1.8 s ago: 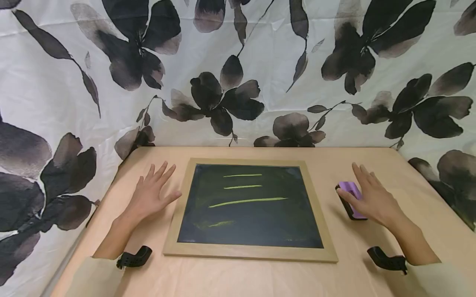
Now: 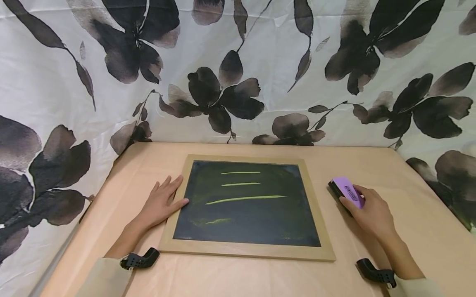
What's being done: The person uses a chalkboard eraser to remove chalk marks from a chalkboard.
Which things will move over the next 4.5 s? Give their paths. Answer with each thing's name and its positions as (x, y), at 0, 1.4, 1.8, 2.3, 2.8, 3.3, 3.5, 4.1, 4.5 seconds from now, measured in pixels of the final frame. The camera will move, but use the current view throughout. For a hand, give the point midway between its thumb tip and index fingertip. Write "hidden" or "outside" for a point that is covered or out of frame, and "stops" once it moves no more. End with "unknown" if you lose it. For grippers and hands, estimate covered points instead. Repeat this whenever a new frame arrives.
purple chalkboard eraser: (348, 193) (284, 170) (281, 169) (279, 169) (275, 168) (263, 167) (256, 166) (229, 165) (214, 167)
right hand: (355, 192) (291, 172) (289, 171) (287, 171) (282, 171) (269, 169) (261, 168) (235, 167) (220, 169)

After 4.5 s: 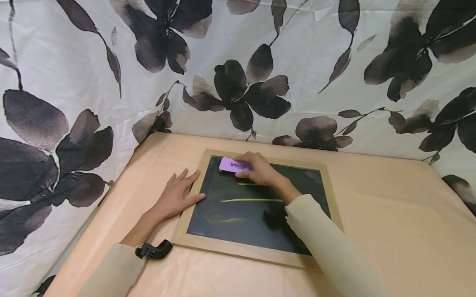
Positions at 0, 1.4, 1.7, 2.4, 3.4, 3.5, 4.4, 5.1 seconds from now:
purple chalkboard eraser: (236, 166) (297, 172) (294, 171) (261, 165) (227, 156) (239, 154) (302, 178) (291, 176)
right hand: (240, 168) (301, 173) (298, 173) (265, 167) (232, 156) (245, 154) (308, 180) (296, 180)

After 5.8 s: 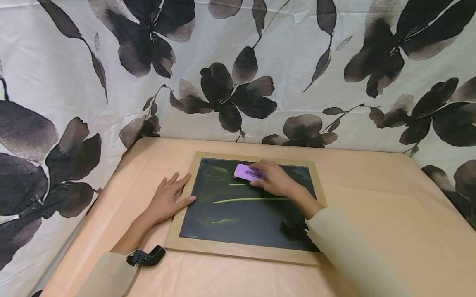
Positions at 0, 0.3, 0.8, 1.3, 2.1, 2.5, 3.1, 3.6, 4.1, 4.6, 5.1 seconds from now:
purple chalkboard eraser: (251, 173) (240, 171) (230, 174) (255, 173) (291, 173) (277, 174) (237, 176) (216, 172) (253, 167) (301, 189) (302, 195)
right hand: (255, 175) (245, 172) (236, 176) (260, 175) (297, 175) (283, 177) (243, 178) (223, 174) (257, 168) (306, 187) (306, 194)

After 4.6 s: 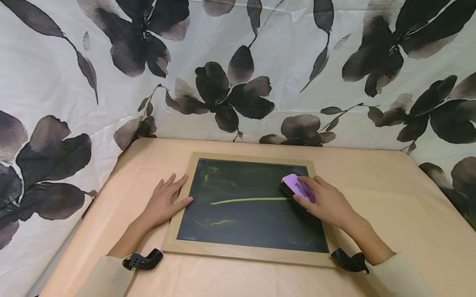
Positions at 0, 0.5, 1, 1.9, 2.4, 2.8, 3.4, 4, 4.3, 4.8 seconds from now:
purple chalkboard eraser: (298, 190) (299, 196) (296, 201) (265, 193) (241, 193) (219, 196) (216, 203) (253, 196) (281, 194) (303, 196)
right hand: (303, 188) (304, 194) (300, 198) (268, 192) (244, 191) (222, 195) (219, 203) (256, 196) (284, 193) (306, 194)

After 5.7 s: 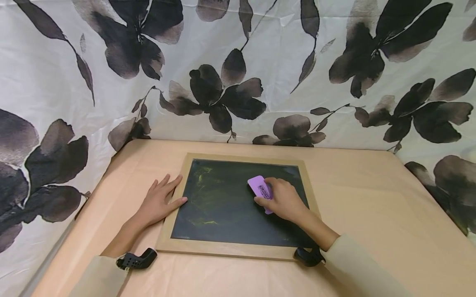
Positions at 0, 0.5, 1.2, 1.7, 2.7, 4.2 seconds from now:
purple chalkboard eraser: (263, 192) (235, 185) (212, 178) (212, 188) (220, 224) (345, 188)
right hand: (266, 189) (237, 182) (214, 177) (215, 190) (221, 226) (349, 186)

